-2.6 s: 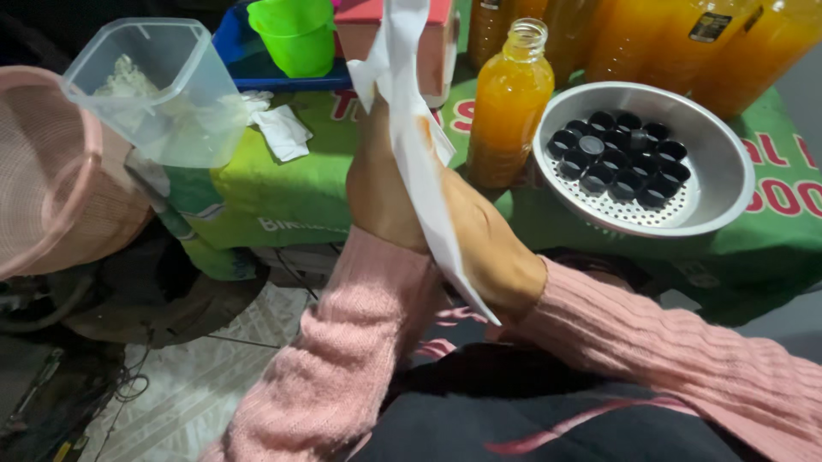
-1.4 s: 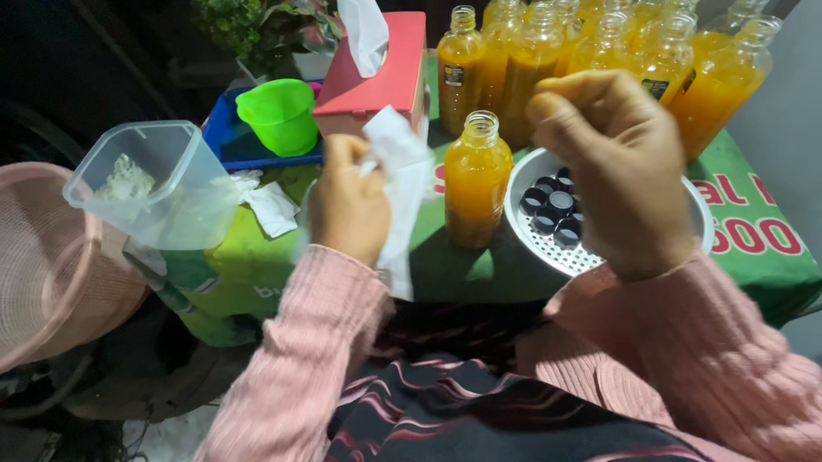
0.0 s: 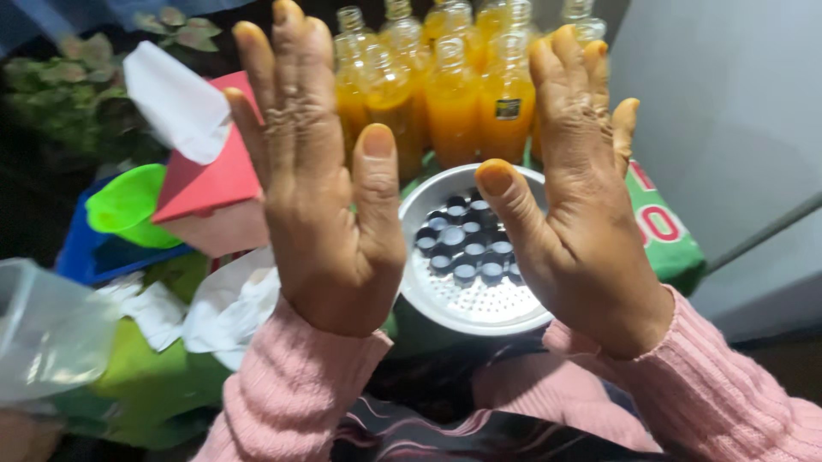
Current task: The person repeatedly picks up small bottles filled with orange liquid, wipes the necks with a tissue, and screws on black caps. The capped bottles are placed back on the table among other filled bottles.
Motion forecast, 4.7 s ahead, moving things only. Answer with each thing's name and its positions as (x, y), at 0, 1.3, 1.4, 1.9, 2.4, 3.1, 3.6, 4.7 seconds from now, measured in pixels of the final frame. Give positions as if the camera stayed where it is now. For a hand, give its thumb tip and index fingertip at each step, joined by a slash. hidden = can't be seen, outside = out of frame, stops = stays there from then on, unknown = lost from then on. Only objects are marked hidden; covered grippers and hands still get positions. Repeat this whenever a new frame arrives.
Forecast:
bottle of orange liquid: (383, 220) (383, 220) (383, 220) (383, 220) (383, 220) (384, 229) (366, 227) (394, 215)
perforated metal bowl of caps: (482, 249) (482, 249) (482, 249) (482, 249) (516, 236) (540, 236) (529, 241) (529, 241)
left hand: (377, 136)/(316, 34) (298, 205)/(256, 140) (303, 205)/(264, 139) (381, 207)/(371, 186) (403, 197)/(393, 185) (383, 216)/(355, 180) (377, 228)/(311, 174) (403, 233)/(356, 184)
right hand: (487, 177)/(543, 52) (352, 197)/(395, 72) (353, 206)/(399, 77) (457, 335)/(452, 274) (487, 313)/(491, 297) (522, 266)/(529, 249) (512, 264)/(512, 248) (387, 161)/(390, 123)

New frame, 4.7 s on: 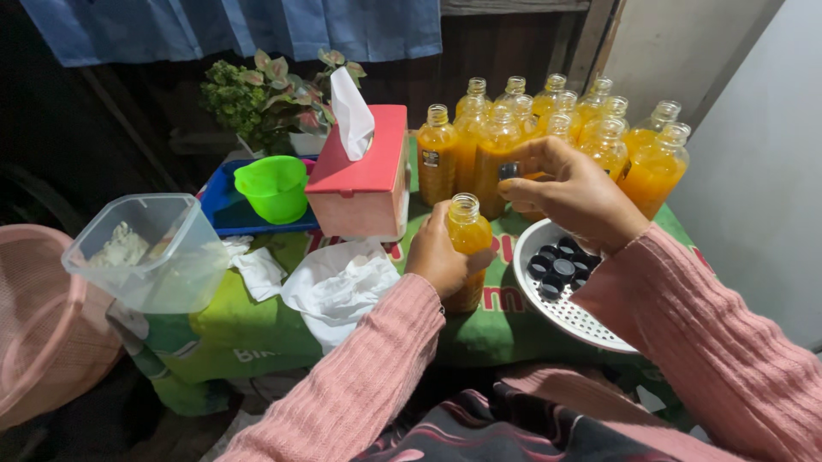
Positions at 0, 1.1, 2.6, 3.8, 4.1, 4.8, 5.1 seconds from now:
black bottle cap: (510, 171) (492, 171) (470, 200) stops
right hand: (506, 186)/(509, 160) (496, 182)/(483, 159) (468, 216)/(459, 186) (460, 219)/(464, 191) (463, 219)/(461, 192) (455, 223)/(462, 183) (449, 225)/(460, 184)

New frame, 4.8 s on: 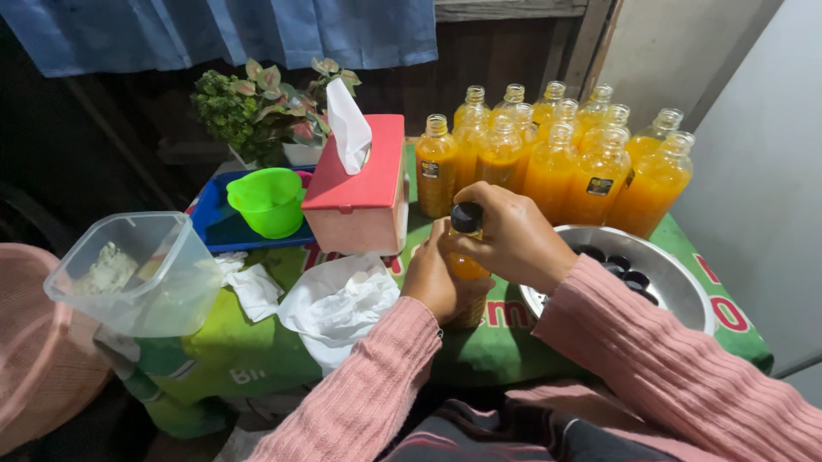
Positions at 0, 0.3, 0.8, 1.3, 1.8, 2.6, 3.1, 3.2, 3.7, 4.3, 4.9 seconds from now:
white tissue: (339, 305) (339, 305) (339, 305) (339, 305) (355, 265) (403, 59) outside outside outside (541, 21) (525, 17)
bottle of orange liquid: (467, 267) (460, 266) (486, 191) (528, 19) (447, 18) (507, 41) outside outside (597, 23) (592, 31) (586, 19)
black bottle cap: (466, 217) (460, 217) (511, 128) outside outside outside outside outside outside outside outside
left hand: (493, 285)/(459, 226) (486, 285)/(450, 230) (477, 219)/(470, 194) (451, 154)/(466, 178) (375, 309)/(379, 281) (444, 146)/(483, 154) (500, 62)/(562, 64) (531, 59)/(592, 70) (539, 74)/(589, 100) (545, 75)/(586, 109) (546, 70)/(584, 106)
right hand: (452, 239)/(458, 199) (446, 241)/(455, 199) (488, 158)/(496, 101) outside outside outside outside outside outside outside outside

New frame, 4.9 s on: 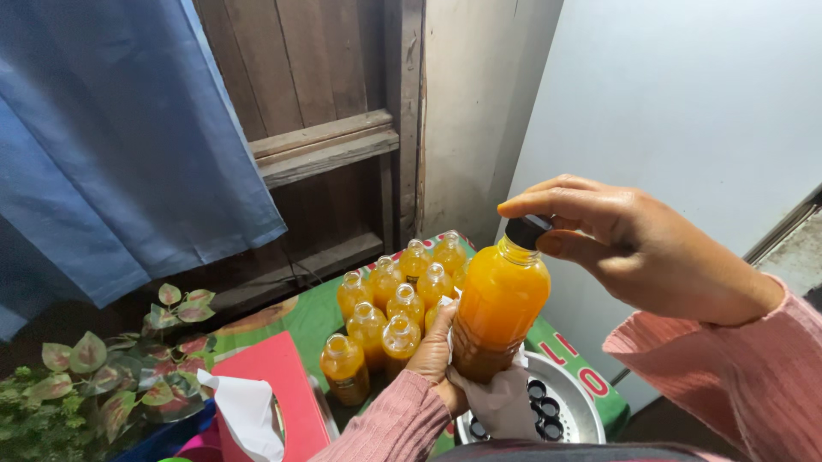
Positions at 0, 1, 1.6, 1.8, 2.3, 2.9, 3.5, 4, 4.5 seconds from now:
white tissue: (498, 395) hidden hidden hidden hidden (515, 423) (470, 441) (374, 417) (329, 377)
bottle of orange liquid: (498, 305) (493, 316) (491, 326) (496, 330) (494, 343) (513, 332) (472, 368) (408, 428) (414, 422)
black bottle cap: (529, 230) (523, 247) (518, 252) (525, 253) (521, 261) (543, 263) (509, 312) (478, 352) (455, 376)
right hand: (539, 252)/(495, 217) (497, 269)/(525, 236) (534, 269)/(509, 207) (525, 273)/(513, 227) (524, 276)/(506, 222) (509, 290)/(513, 249) (475, 332)/(478, 298) (455, 354)/(471, 324) (435, 385)/(457, 359)

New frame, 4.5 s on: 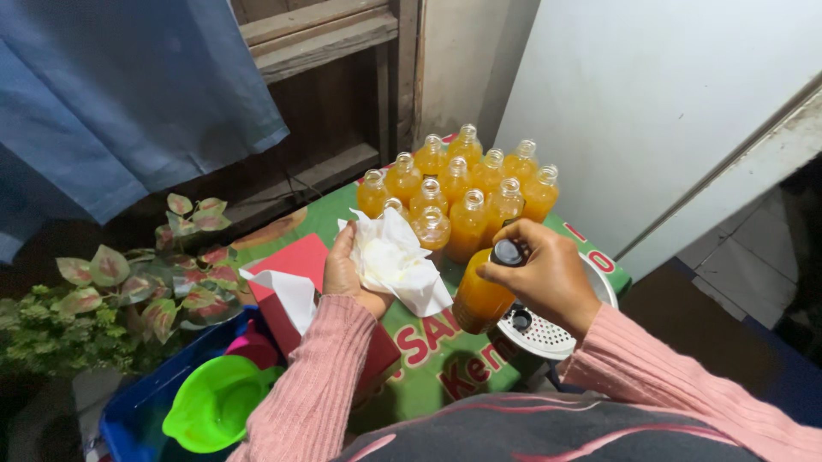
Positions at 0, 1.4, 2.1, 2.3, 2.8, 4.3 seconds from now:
white tissue: (393, 259) (425, 219) (437, 202) (436, 205) (434, 205) (449, 317)
bottle of orange liquid: (485, 290) (463, 317) stops
black bottle cap: (510, 253) (467, 293) stops
left hand: (351, 223)/(378, 213) (440, 253)/(438, 202) (474, 252)/(472, 186) (473, 253)/(467, 187) (464, 256)/(461, 194) (442, 280)/(440, 270)
right hand: (482, 266)/(500, 243) (481, 227)/(508, 158) (478, 236)/(513, 155) (475, 239)/(509, 157) (472, 238)/(501, 161) (460, 292)/(451, 281)

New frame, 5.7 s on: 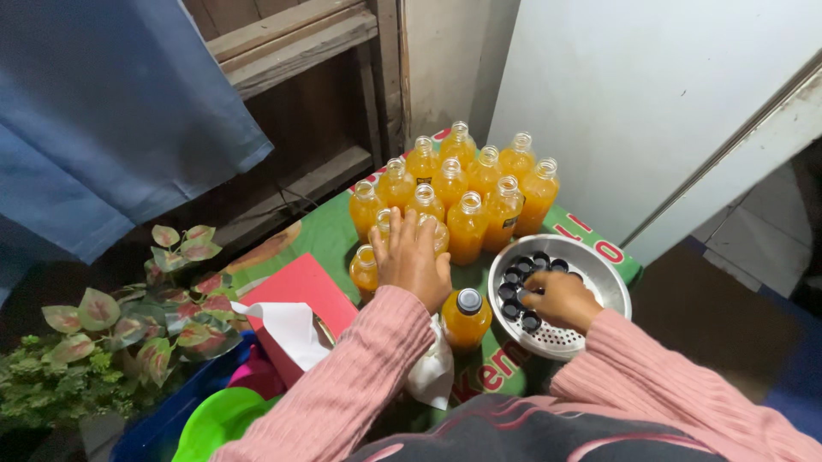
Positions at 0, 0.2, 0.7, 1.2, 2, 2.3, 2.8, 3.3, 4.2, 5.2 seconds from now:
bottle of darker orange liquid: (433, 239) (433, 239) (435, 236) (439, 239) (486, 198) (513, 200) (517, 204) (506, 218) (493, 259) (480, 233)
black bottle cap: hidden hidden hidden hidden (529, 226) (516, 249) (520, 260) (524, 273) (526, 212) (590, 299)
left hand: (445, 259)/(431, 220) (443, 254)/(432, 218) (434, 235)/(429, 208) (442, 231)/(441, 207) (487, 145)/(489, 94) (523, 127)/(520, 56) (585, 189)/(540, 109) (555, 250)/(506, 181) (531, 300)/(499, 224) (523, 267)/(482, 201)
right hand: (526, 298)/(529, 283) (522, 320)/(526, 306) (518, 324)/(523, 314) (510, 297)/(520, 292) (535, 203)/(520, 224) (515, 216)/(489, 224) (502, 223)/(491, 238) (506, 235)/(487, 242) (516, 239)/(500, 201) (577, 317)/(584, 296)

